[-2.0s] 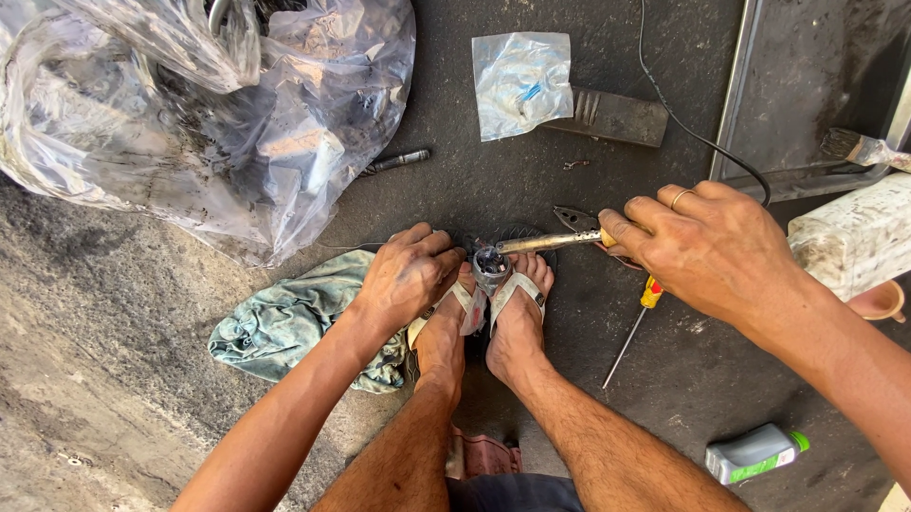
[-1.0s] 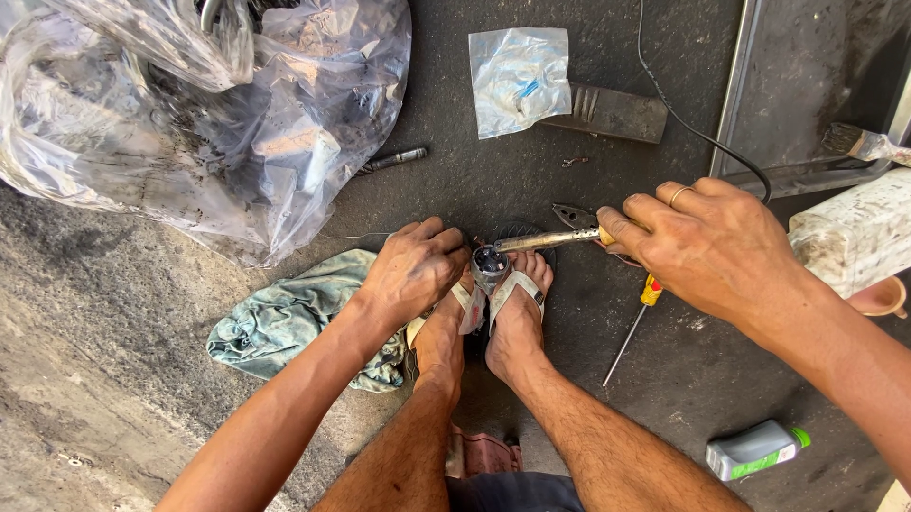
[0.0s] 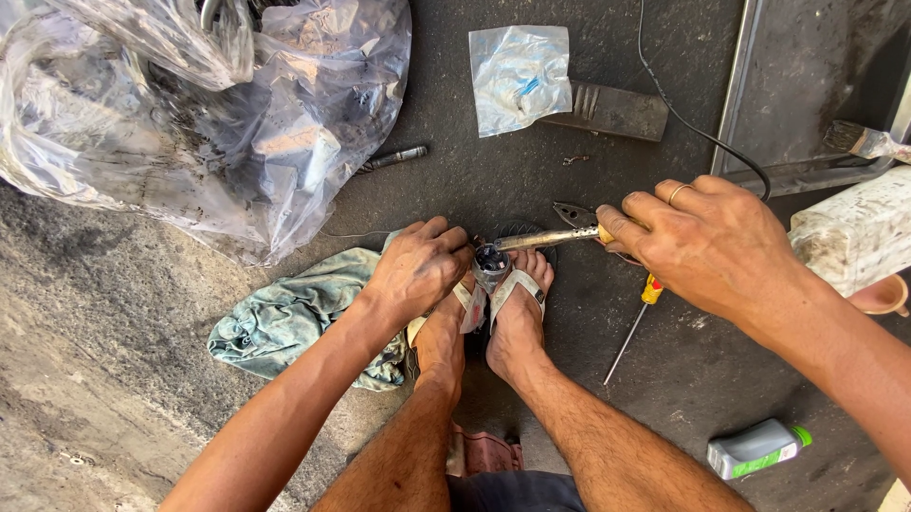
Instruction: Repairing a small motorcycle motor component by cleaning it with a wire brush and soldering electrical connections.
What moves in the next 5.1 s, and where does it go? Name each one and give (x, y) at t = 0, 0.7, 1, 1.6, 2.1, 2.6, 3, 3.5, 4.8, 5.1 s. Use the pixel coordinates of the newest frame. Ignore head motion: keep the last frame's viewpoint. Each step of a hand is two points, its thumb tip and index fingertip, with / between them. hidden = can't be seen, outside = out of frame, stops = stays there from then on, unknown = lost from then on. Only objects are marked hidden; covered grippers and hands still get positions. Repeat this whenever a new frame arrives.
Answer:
thin solder wire: (370, 233) (371, 235) (363, 244) (357, 244) (358, 245) (357, 246) (361, 244) (346, 245) stops

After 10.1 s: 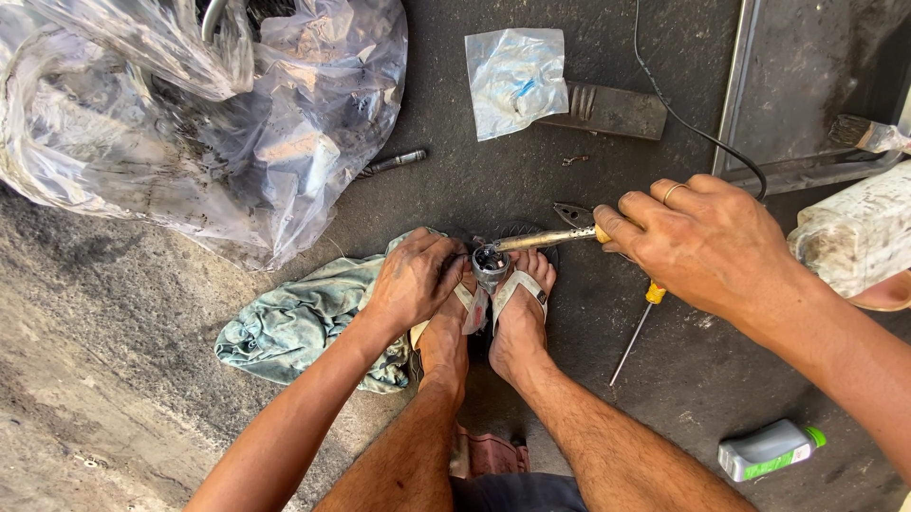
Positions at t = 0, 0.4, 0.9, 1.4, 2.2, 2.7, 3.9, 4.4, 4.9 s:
soldering iron with wooden handle: (589, 232) (589, 232) (589, 231) (588, 233) (589, 233) (588, 233) (662, 269) (682, 316) (763, 288)
round metal motor end cap: (490, 263) (490, 263) (490, 263) (490, 263) (491, 263) (490, 264) (484, 290) (483, 316) (476, 312)
thin solder wire: (343, 253) (346, 251) (347, 250) (351, 243) (356, 231) stops
left hand: (459, 263)/(457, 252) (464, 261)/(462, 249) (468, 260)/(465, 250) (458, 260)/(454, 252) (507, 287)/(460, 249) (504, 284)/(462, 249) (497, 310)/(457, 272) (487, 324)/(460, 286) (486, 324)/(447, 300)
right hand: (617, 250)/(604, 207) (617, 250)/(605, 207) (617, 248)/(602, 207) (616, 247)/(604, 207) (615, 247)/(601, 207) (618, 246)/(601, 206) (714, 308)/(707, 243) (723, 354)/(728, 299) (830, 323)/(852, 275)

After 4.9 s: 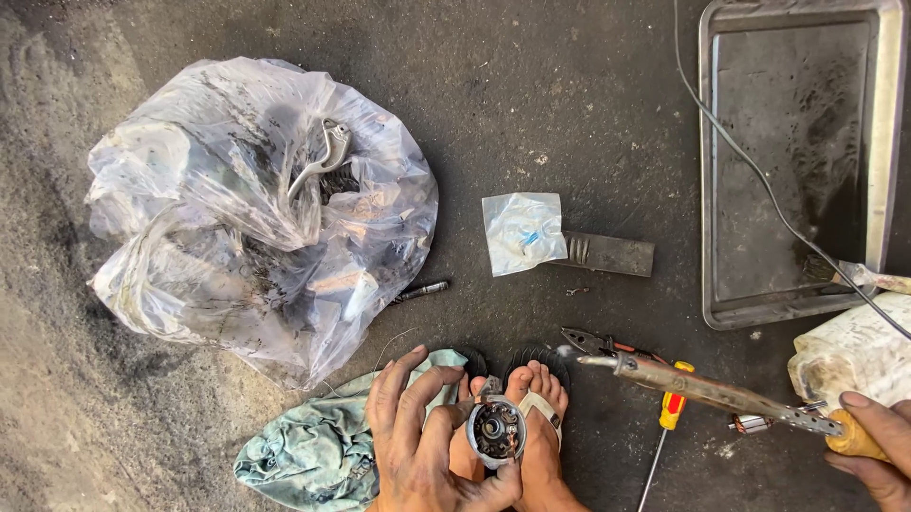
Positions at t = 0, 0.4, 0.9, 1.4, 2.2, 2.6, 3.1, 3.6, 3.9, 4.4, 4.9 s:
soldering iron with wooden handle: (769, 407) (765, 398) (758, 393) (752, 386) (757, 384) (758, 384) (757, 383) (738, 370) (741, 369) (721, 323) (658, 289)
round metal motor end cap: (495, 428) (502, 453) (502, 443) (500, 441) (488, 433) (484, 429) (485, 431) (482, 429) (481, 445) (482, 431) (483, 415)
left hand: (503, 439)/(468, 415) (485, 429)/(464, 432) (489, 434)/(470, 424) (513, 447)/(471, 417) (510, 446)/(465, 406) (513, 448)/(459, 399) (508, 444)/(458, 402) (484, 428)/(456, 402) (482, 419)/(452, 410) (491, 427)/(459, 399) (494, 441)/(459, 384)
right hand: (842, 446)/(850, 396) (815, 448)/(832, 394) (806, 437)/(823, 390) (786, 428)/(799, 381) (801, 425)/(816, 377) (810, 420)/(818, 374) (800, 421)/(813, 374) (776, 410)/(789, 366) (778, 412)/(792, 367) (757, 368)/(774, 333) (676, 317)/(687, 286)

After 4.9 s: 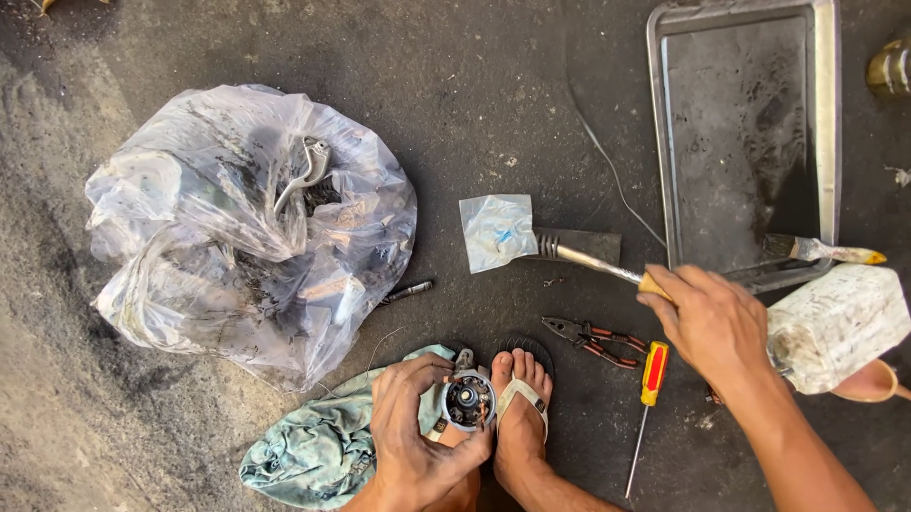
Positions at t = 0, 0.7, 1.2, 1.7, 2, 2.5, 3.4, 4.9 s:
round metal motor end cap: (467, 398) (464, 384) (459, 372) (458, 369) (458, 369) (457, 373) (457, 372) (451, 363)
red and black pliers: (591, 337) (591, 337) (568, 352) (525, 364) (522, 364) (524, 368) (530, 369) (580, 356)
left hand: (480, 422)/(444, 372) (475, 408)/(444, 358) (465, 400)/(441, 347) (464, 399)/(442, 341) (462, 401)/(441, 342) (462, 402)/(441, 345) (463, 404)/(442, 346) (454, 388)/(438, 338)
right hand: (644, 299)/(652, 270) (597, 362)/(609, 326) (590, 395)/(581, 381) (581, 406)/(562, 373) (582, 403)/(566, 375) (581, 404)/(568, 379) (583, 405)/(570, 380) (589, 393)/(593, 365)

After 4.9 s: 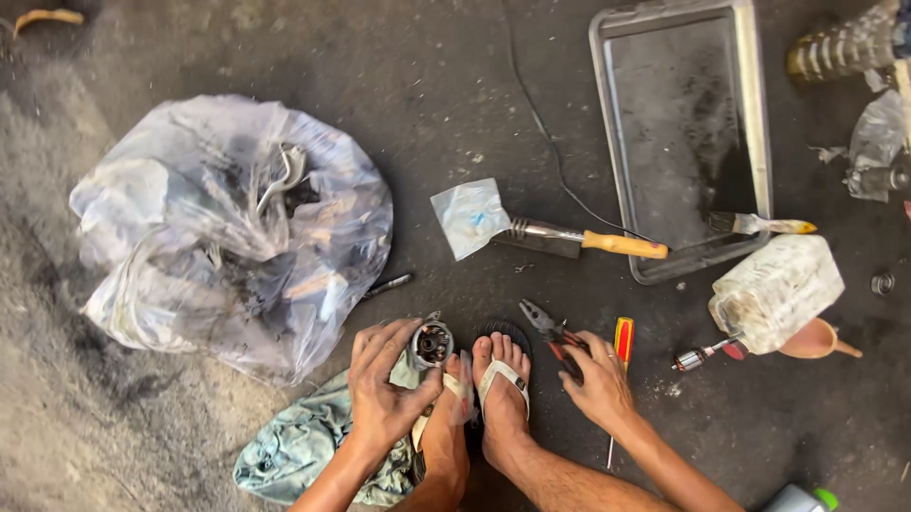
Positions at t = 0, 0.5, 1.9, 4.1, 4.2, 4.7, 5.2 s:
soldering iron with wooden handle: (588, 239) (589, 244) (561, 118) (558, 168) stops
round metal motor end cap: (431, 343) (443, 320) (394, 142) outside outside outside outside
dark soldering iron stand with coil: (537, 236) (537, 236) (507, 108) (514, 174) stops
left hand: (436, 366)/(417, 321) (433, 338)/(420, 299) (397, 197)/(397, 142) unknown
right hand: (565, 369)/(567, 343) (608, 266)/(607, 234) (574, 93)/(582, 75) outside outside (640, 255)/(641, 246) (529, 30)/(529, 29)

